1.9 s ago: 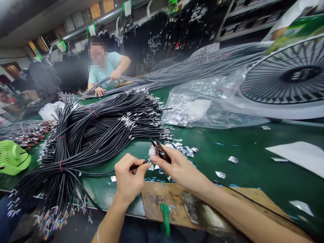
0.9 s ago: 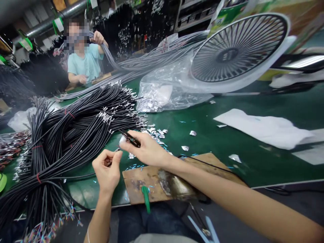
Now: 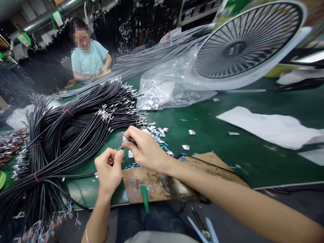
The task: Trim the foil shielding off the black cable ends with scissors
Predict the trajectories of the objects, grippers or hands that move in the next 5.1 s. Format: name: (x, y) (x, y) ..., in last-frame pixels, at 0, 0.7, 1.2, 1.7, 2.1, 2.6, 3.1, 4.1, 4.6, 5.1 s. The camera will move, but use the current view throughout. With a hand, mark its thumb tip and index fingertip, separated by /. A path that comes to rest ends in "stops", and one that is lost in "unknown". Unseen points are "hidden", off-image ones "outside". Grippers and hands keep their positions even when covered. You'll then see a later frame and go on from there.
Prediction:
black thread snips: (131, 140) (137, 141) (130, 141) (140, 146) (139, 147) (140, 152) (139, 146) (135, 150) (129, 151) (128, 151)
black cable with foil end: (81, 176) (80, 177) (77, 181) (78, 179) (78, 179) (78, 179) (78, 178) (78, 182) (78, 177) (77, 174)
left hand: (121, 149)/(121, 161) (116, 150)/(119, 159) (118, 154)/(120, 162) (116, 153)/(120, 162) (117, 153)/(121, 162) (117, 152)/(119, 163) (117, 153)/(119, 162) (118, 150)/(119, 161) (113, 153)/(114, 150) (111, 153)/(111, 153)
right hand: (125, 140)/(131, 144) (122, 141)/(128, 150) (122, 150)/(129, 156) (122, 150)/(119, 144) (123, 148)/(118, 143) (128, 149)/(116, 145) (124, 149)/(117, 145) (129, 149)/(116, 138) (129, 151)/(115, 146) unknown

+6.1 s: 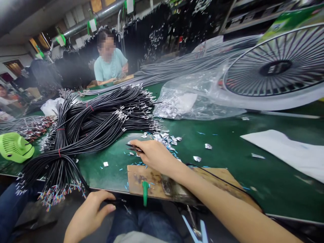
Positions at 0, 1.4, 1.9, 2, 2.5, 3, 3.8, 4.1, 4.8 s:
black thread snips: (136, 148) (134, 160) (133, 160) (133, 159) (134, 159) (135, 160) (138, 155) (139, 154) (141, 151)
black cable with foil end: hidden (90, 159) (95, 159) (94, 163) (87, 169) (93, 165) stops
left hand: (113, 201)/(117, 200) (118, 154)/(118, 158) (129, 146)/(128, 153) (125, 146)/(125, 153) (108, 156)/(108, 159) (127, 156)/(131, 159) (128, 155)/(133, 151) (129, 155)/(133, 151) (132, 156)/(135, 154)
right hand: (138, 150)/(129, 146) (142, 160)/(132, 157) (143, 160)/(132, 156) (144, 160)/(133, 156) (143, 159)/(133, 157) (143, 161)/(132, 156) (143, 154)/(130, 150) (142, 154)/(130, 149) (140, 149)/(129, 148)

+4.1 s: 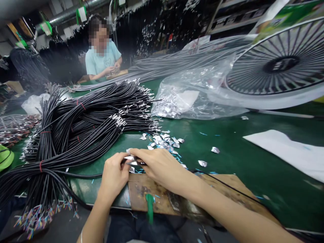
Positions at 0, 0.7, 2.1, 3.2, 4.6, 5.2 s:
black thread snips: (139, 161) (143, 159) (132, 142) (137, 153) (137, 153) (126, 162)
black cable with foil end: (87, 177) (85, 177) (79, 179) (79, 178) (82, 179) (82, 180)
left hand: (126, 162)/(132, 157) (131, 164)/(135, 161) (120, 151)/(121, 143) (115, 152)/(116, 152) (122, 157)/(126, 159) (118, 162)/(129, 157)
right hand: (142, 161)/(128, 155) (141, 157)/(128, 155) (126, 144)/(118, 144) (124, 150)/(120, 151) (135, 151)/(128, 154) (140, 151)/(132, 157)

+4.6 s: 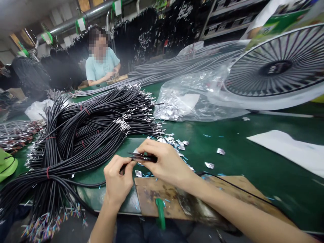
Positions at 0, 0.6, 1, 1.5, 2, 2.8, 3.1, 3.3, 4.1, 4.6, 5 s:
black thread snips: (145, 157) (134, 166) (134, 167) (133, 168) (148, 159) (146, 159) (150, 156) (145, 153) (147, 158) (149, 157) (144, 155)
left hand: (130, 161)/(134, 163) (125, 167)/(136, 161) (125, 163)/(135, 160) (126, 167)/(136, 160) (128, 159)/(131, 159) (132, 162)/(134, 163) (130, 161)/(129, 166) (120, 155)/(119, 162) (125, 158)/(122, 164) (125, 156)/(126, 163) (128, 158)/(128, 164)
right hand: (142, 155)/(136, 158) (148, 154)/(140, 161) (143, 154)/(137, 160) (141, 154)/(139, 162) (139, 152)/(135, 154) (135, 158)/(136, 165) (135, 157)/(138, 163) (133, 153)/(129, 148) (132, 155)/(127, 157) (134, 152)/(129, 153) (128, 156)/(135, 164)

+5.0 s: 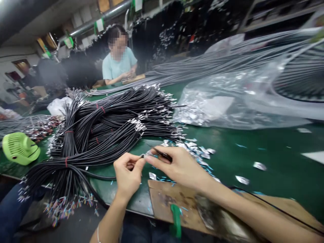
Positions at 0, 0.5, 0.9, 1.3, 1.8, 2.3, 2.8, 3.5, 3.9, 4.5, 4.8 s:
black thread snips: (163, 155) (144, 107) (155, 155) (161, 160) (177, 175) (172, 165) (166, 151) (166, 157) (156, 154) (163, 161) (171, 158)
left hand: (144, 157)/(143, 163) (137, 154)/(138, 158) (143, 158)/(143, 163) (144, 161)/(149, 168) (156, 176)/(160, 182) (152, 169)/(155, 170) (139, 156)/(143, 170) (144, 158)/(144, 160) (140, 158)/(141, 158) (142, 158)/(143, 159) (144, 160)/(144, 162)
right hand: (145, 154)/(151, 163) (128, 116)/(140, 128) (136, 151)/(150, 164) (141, 160)/(155, 171) (180, 169)/(165, 180) (166, 160)/(157, 169) (155, 151)/(154, 157) (156, 154)/(151, 155) (152, 154)/(151, 146) (153, 155)/(152, 157) (154, 153)/(152, 157)

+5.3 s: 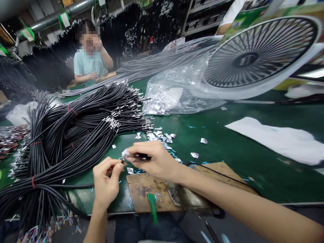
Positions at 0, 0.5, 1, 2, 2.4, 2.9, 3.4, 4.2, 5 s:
black thread snips: (141, 157) (141, 146) (137, 167) (141, 158) (142, 158) (142, 156) (142, 157) (138, 148) (136, 159)
left hand: (121, 162)/(124, 169) (118, 162)/(121, 169) (116, 163)/(119, 171) (115, 165)/(114, 165) (117, 166)/(115, 165) (115, 164)/(116, 162) (111, 158)/(115, 177) (124, 164)/(127, 168) (124, 164)/(129, 173)
right hand: (130, 155)/(126, 161) (125, 151)/(134, 165) (129, 164)/(129, 171) (123, 155)/(120, 165) (124, 156)/(119, 164) (128, 152)/(121, 158) (125, 154)/(121, 163) (122, 158)/(136, 162) (134, 158)/(134, 163)

